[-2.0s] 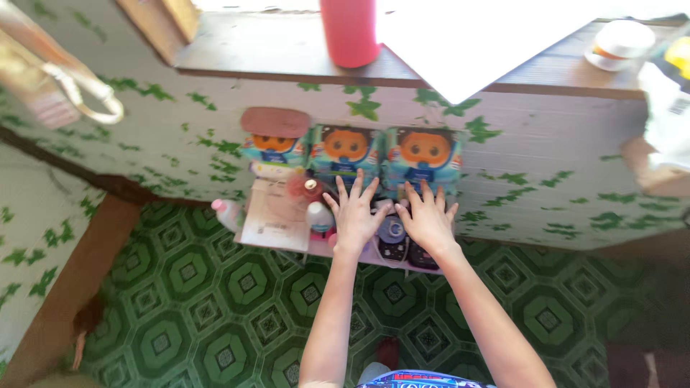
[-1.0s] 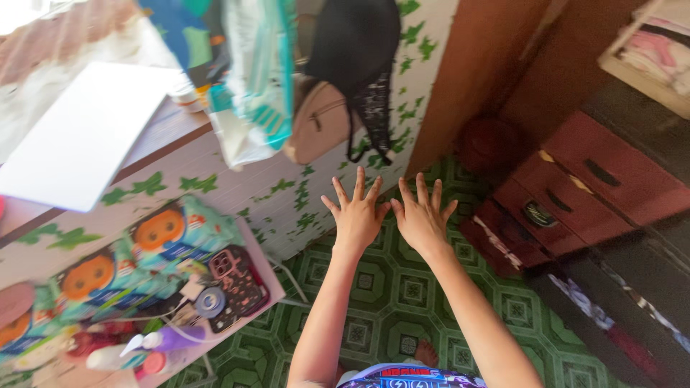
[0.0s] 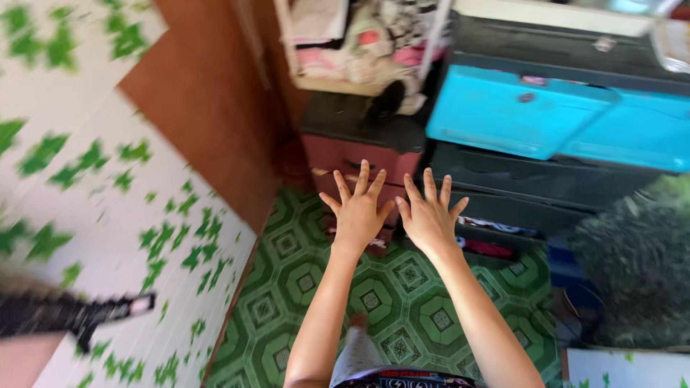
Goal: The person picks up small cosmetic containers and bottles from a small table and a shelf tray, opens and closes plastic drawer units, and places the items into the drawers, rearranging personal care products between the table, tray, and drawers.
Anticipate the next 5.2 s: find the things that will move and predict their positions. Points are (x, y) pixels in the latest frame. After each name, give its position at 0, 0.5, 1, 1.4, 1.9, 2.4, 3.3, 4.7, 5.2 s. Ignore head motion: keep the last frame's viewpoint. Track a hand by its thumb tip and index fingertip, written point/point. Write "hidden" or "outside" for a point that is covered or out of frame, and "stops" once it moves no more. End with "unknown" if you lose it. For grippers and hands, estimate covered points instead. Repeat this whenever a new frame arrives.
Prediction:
small dark blue jar with black-and-white label: hidden outside outside outside outside outside (576, 62) outside outside
left hand: (394, 204)/(381, 172) (493, 167)/(490, 131) (560, 122)/(553, 89) (650, 88)/(654, 46) outside outside (527, 100)/(513, 61) outside outside
right hand: (399, 200)/(407, 177) (488, 174)/(509, 145) (571, 122)/(611, 87) (665, 93)/outside (685, 84)/outside (683, 78)/outside (534, 110)/(532, 64) outside outside

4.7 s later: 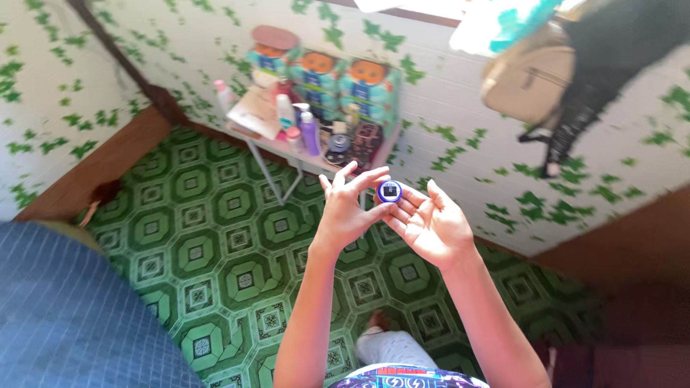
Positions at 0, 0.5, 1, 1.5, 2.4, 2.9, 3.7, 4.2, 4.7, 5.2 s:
small dark blue jar with black-and-white label: (389, 192) (294, 135) (282, 102) (288, 88) (281, 43) (321, 59) (356, 131) (362, 141) (357, 130) (351, 116)
left hand: (393, 209)/(387, 168) (308, 159)/(298, 130) (295, 131)/(286, 104) (300, 117)/(296, 93) (294, 72)/(295, 56) (330, 91)/(334, 77) (357, 150)/(362, 140) (361, 157)/(369, 147) (366, 129)/(371, 126) (408, 135)/(423, 113)
right hand: (431, 181)/(391, 183) (336, 130)/(304, 138) (321, 102)/(294, 111) (329, 95)/(306, 101) (322, 61)/(304, 61) (363, 81)/(350, 85) (386, 154)/(376, 164) (389, 156)/(380, 166) (391, 143)/(388, 150) (418, 130)/(438, 129)

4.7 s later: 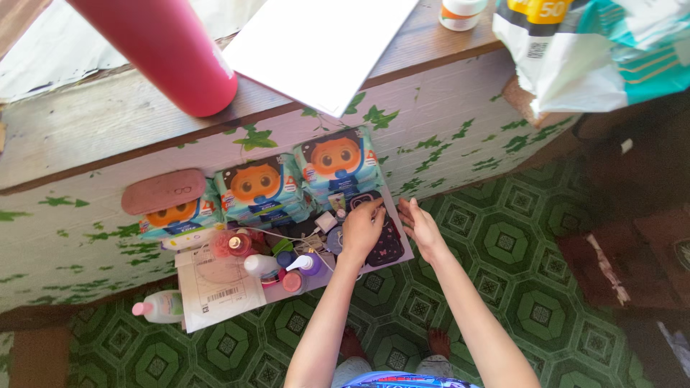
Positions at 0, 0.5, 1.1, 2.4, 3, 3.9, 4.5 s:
left hand: (382, 211)/(380, 200) (498, 219)/(495, 177) outside outside outside outside outside
right hand: (414, 201)/(401, 201) (510, 208)/(524, 185) outside outside outside unknown

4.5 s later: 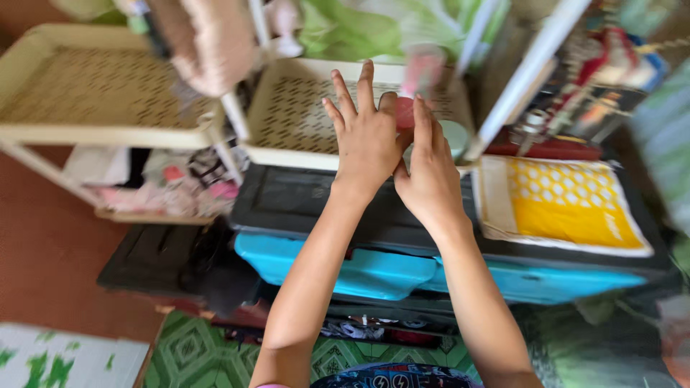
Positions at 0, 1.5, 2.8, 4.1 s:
small pink-lidded jar: (403, 113) outside hidden outside
left hand: (409, 129)/(390, 99) outside unknown
right hand: (399, 160)/(422, 97) outside unknown

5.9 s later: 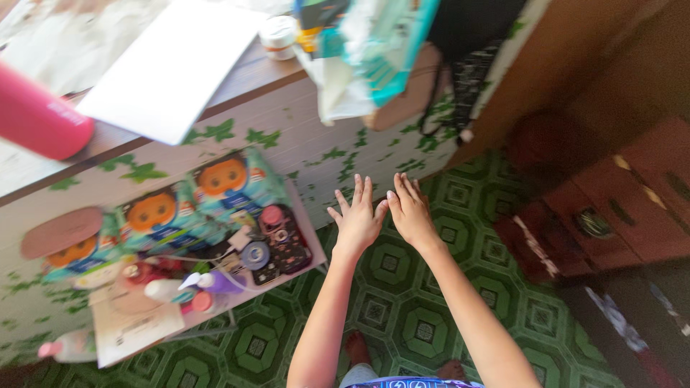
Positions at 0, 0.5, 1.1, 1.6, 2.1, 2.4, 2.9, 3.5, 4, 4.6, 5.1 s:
left hand: (388, 203)/(366, 179) (556, 215)/(541, 174) outside outside outside outside outside outside outside outside outside
right hand: (390, 195)/(397, 175) (569, 215)/(596, 191) outside outside outside outside outside outside outside outside outside

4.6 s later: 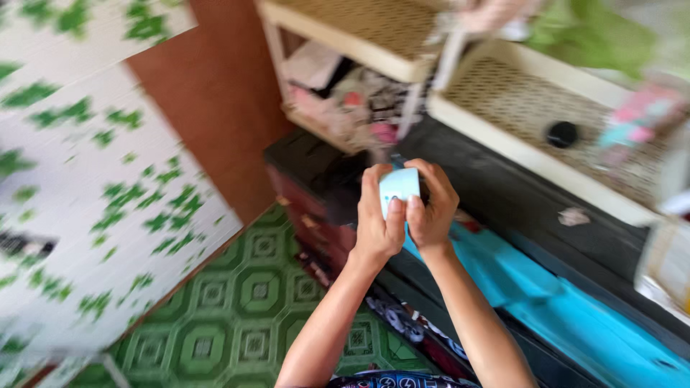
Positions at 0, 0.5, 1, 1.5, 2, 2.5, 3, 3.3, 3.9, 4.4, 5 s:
light blue cream jar: (399, 191) (173, 262) outside outside outside outside outside outside outside outside outside
left hand: (398, 198)/(387, 165) (188, 244)/(202, 226) outside outside outside outside outside outside outside outside outside
right hand: (411, 191)/(410, 164) (198, 245)/(211, 223) (14, 338)/(26, 329) outside outside outside outside outside outside outside outside

